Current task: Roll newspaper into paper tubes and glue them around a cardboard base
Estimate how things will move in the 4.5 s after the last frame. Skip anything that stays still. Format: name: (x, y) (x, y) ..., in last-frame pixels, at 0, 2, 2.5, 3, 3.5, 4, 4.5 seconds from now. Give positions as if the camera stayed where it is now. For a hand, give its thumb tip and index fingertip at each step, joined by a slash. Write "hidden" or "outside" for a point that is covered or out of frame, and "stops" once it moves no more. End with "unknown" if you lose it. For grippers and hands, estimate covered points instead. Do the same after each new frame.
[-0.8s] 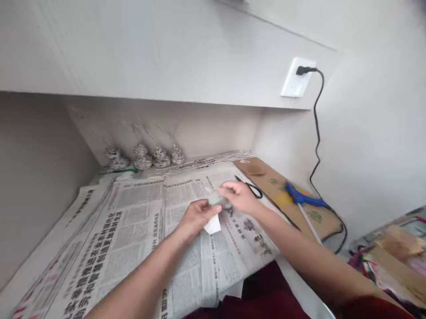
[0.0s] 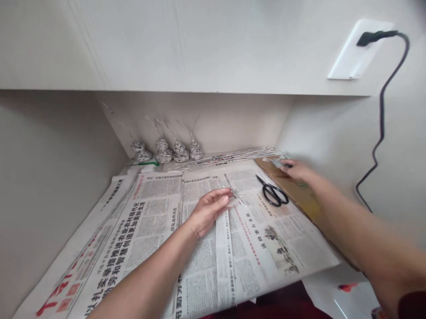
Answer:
newspaper strip: (223, 222) (222, 197) (222, 198) (220, 194) (219, 195) stops
left hand: (228, 198)/(231, 190) (225, 197)/(226, 198) (224, 195)/(225, 196) stops

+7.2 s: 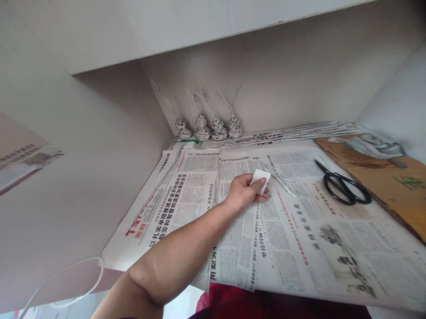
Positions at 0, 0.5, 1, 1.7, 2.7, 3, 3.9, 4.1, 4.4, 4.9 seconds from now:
left hand: (268, 179)/(268, 182) (265, 173)/(265, 176) (269, 175)/(271, 180) (270, 177)/(271, 183) (270, 175)/(270, 180) (273, 177)/(274, 185) (278, 181)/(277, 186) (268, 173)/(269, 176) (269, 174)/(270, 181) (271, 177)/(270, 183)

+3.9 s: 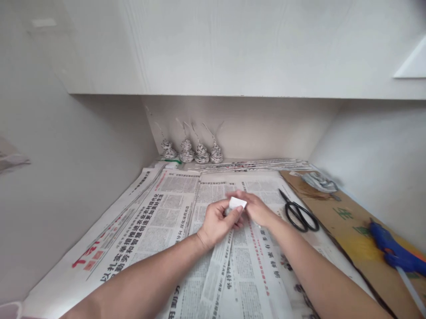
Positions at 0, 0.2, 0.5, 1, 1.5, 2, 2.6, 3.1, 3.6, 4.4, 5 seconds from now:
crumpled grey cloth: (320, 182) (320, 182) (320, 182) (320, 182) (320, 182) (320, 182) (320, 182) (311, 180) (310, 177) (318, 185) (318, 185)
left hand: (242, 207)/(243, 212) (236, 199)/(237, 202) (237, 200)/(239, 207) (238, 203)/(238, 209) (240, 206)/(240, 209) (241, 205)/(240, 209) (240, 205)/(239, 208) (237, 200)/(237, 207) (237, 199)/(237, 206) (237, 201)/(239, 207) (241, 207)/(241, 210)
right hand: (240, 191)/(230, 198) (242, 192)/(233, 193) (237, 201)/(234, 206) (238, 200)/(233, 203) (236, 199)/(235, 202) (237, 200)/(233, 203) (236, 199)/(239, 204) (309, 178)/(310, 177) (296, 177)/(319, 171) (238, 199)/(234, 201) (236, 195)/(239, 203)

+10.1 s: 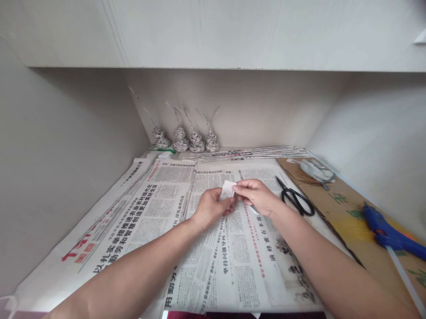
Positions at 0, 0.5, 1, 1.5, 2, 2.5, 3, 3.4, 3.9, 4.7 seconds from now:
newspaper strip: (228, 191) (227, 191) (228, 191) (229, 191) (228, 190) (230, 191) (229, 192) (231, 193) (231, 196) (235, 199)
left hand: (237, 198)/(235, 200) (233, 192)/(234, 198) (234, 195)/(235, 199) (239, 197)/(236, 199) (238, 194)/(236, 198) (238, 196)/(239, 200) (240, 197)/(240, 204) (239, 196)/(241, 205) (242, 198)/(244, 206) (244, 202)/(246, 207)

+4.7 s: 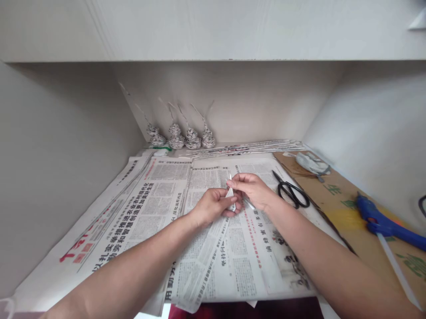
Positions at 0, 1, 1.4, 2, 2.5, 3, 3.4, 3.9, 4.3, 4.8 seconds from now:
newspaper strip: (231, 194) (231, 197) (232, 197) (233, 198) (234, 199) (234, 199) (235, 202) (234, 200) (235, 200) (235, 197)
left hand: (240, 197)/(242, 201) (241, 198)/(244, 203) (241, 200)/(243, 205) (243, 203)/(244, 208) (244, 205)/(244, 212) (244, 205)/(244, 213) (246, 207)/(244, 215) (244, 203)/(244, 211) stops

